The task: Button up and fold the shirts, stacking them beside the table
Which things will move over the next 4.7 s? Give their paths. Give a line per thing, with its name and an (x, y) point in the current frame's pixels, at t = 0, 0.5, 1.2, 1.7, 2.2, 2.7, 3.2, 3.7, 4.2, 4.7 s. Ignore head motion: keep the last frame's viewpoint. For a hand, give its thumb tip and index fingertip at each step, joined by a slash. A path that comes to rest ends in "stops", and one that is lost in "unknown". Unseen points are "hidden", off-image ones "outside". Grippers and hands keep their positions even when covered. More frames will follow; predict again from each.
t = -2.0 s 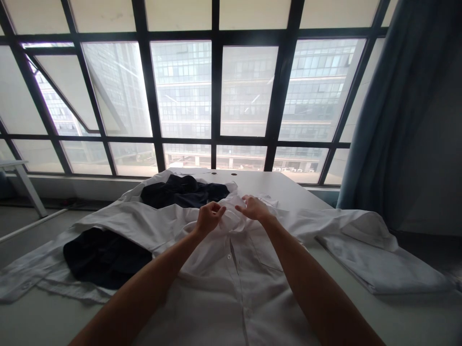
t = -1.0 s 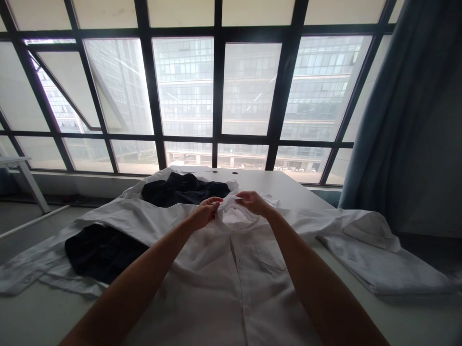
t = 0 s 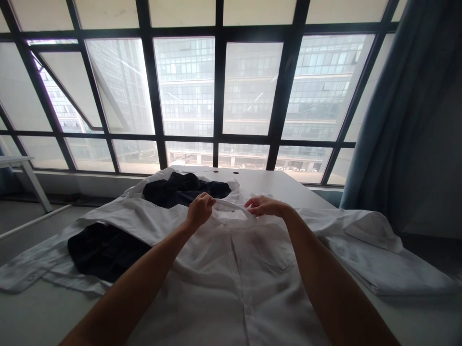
left hand: (213, 200)/(214, 205) (241, 218)/(239, 216) (245, 237)/(242, 237) (242, 222)/(239, 227) (239, 220)/(237, 231) (236, 225)/(235, 221) (237, 218)/(233, 225) (236, 213)/(234, 210) (213, 200)/(212, 202) (207, 219)/(209, 218)
right hand: (245, 212)/(245, 209) (249, 218)/(244, 209) (250, 207)/(245, 197) (251, 209)/(243, 198) (250, 213)/(240, 213) (249, 210)/(245, 208) (246, 211)/(245, 209) (243, 198)/(243, 201) (252, 195)/(251, 192) (260, 220)/(257, 217)

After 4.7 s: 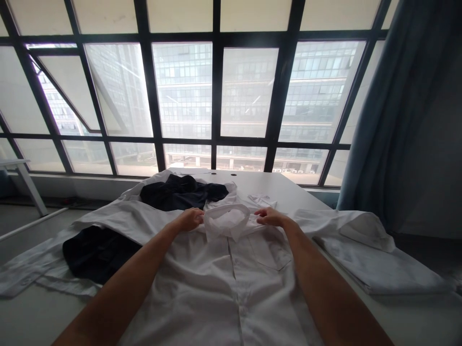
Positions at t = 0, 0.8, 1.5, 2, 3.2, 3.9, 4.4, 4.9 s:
white button-up shirt: (234, 279) (228, 241) (229, 260) (230, 261) (232, 263) stops
left hand: (204, 221)/(206, 219) (189, 182)/(187, 176) (221, 226)/(221, 226) unknown
right hand: (256, 221)/(254, 219) (258, 184)/(259, 185) (223, 228)/(226, 227) (226, 222)/(228, 224) (229, 223)/(227, 224) (225, 224)/(226, 225) stops

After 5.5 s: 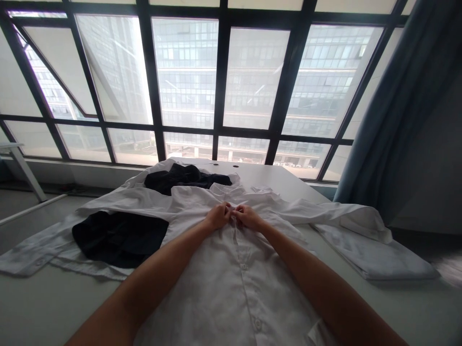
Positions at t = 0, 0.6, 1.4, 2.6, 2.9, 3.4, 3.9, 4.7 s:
white button-up shirt: (237, 254) (239, 259) (240, 271) (241, 273) (242, 272) stops
left hand: (230, 213)/(232, 209) (233, 219)/(230, 219) (238, 235)/(231, 238) (240, 232)/(233, 240) (240, 232)/(234, 241) (241, 228)/(236, 242) (238, 233)/(233, 245) (236, 232)/(233, 243)
right hand: (230, 213)/(235, 217) (231, 241)/(242, 245) (237, 237)/(238, 238) (242, 235)/(241, 238) (241, 237)/(241, 239) (238, 236)/(240, 240) (236, 237)/(237, 237) (237, 234)/(236, 237)

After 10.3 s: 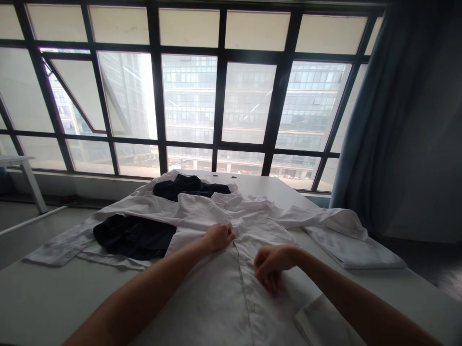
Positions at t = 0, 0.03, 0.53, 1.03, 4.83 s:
white button-up shirt: (237, 261) (237, 261) (236, 260) (234, 254) (219, 242)
left hand: (233, 235)/(230, 234) (231, 235)/(228, 234) (215, 232)/(213, 226) (185, 208)/(182, 202) unknown
right hand: (256, 281)/(262, 282) (263, 290)/(269, 291) (304, 298)/(301, 295) unknown

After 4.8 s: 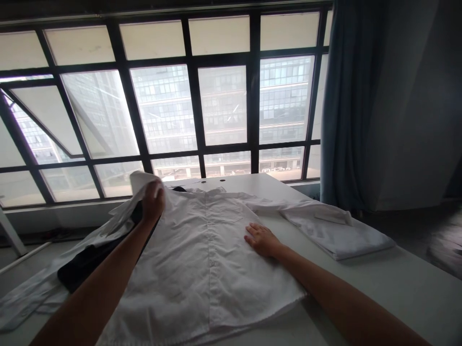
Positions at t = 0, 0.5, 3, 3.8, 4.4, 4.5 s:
white button-up shirt: (209, 256) (211, 255) (215, 270) (218, 257) (216, 262) (216, 261)
right hand: (246, 237)/(247, 228) (246, 237)/(248, 226) (249, 269)/(259, 266) (272, 291)/(265, 280) (229, 293)/(217, 265) (229, 296)/(216, 268)

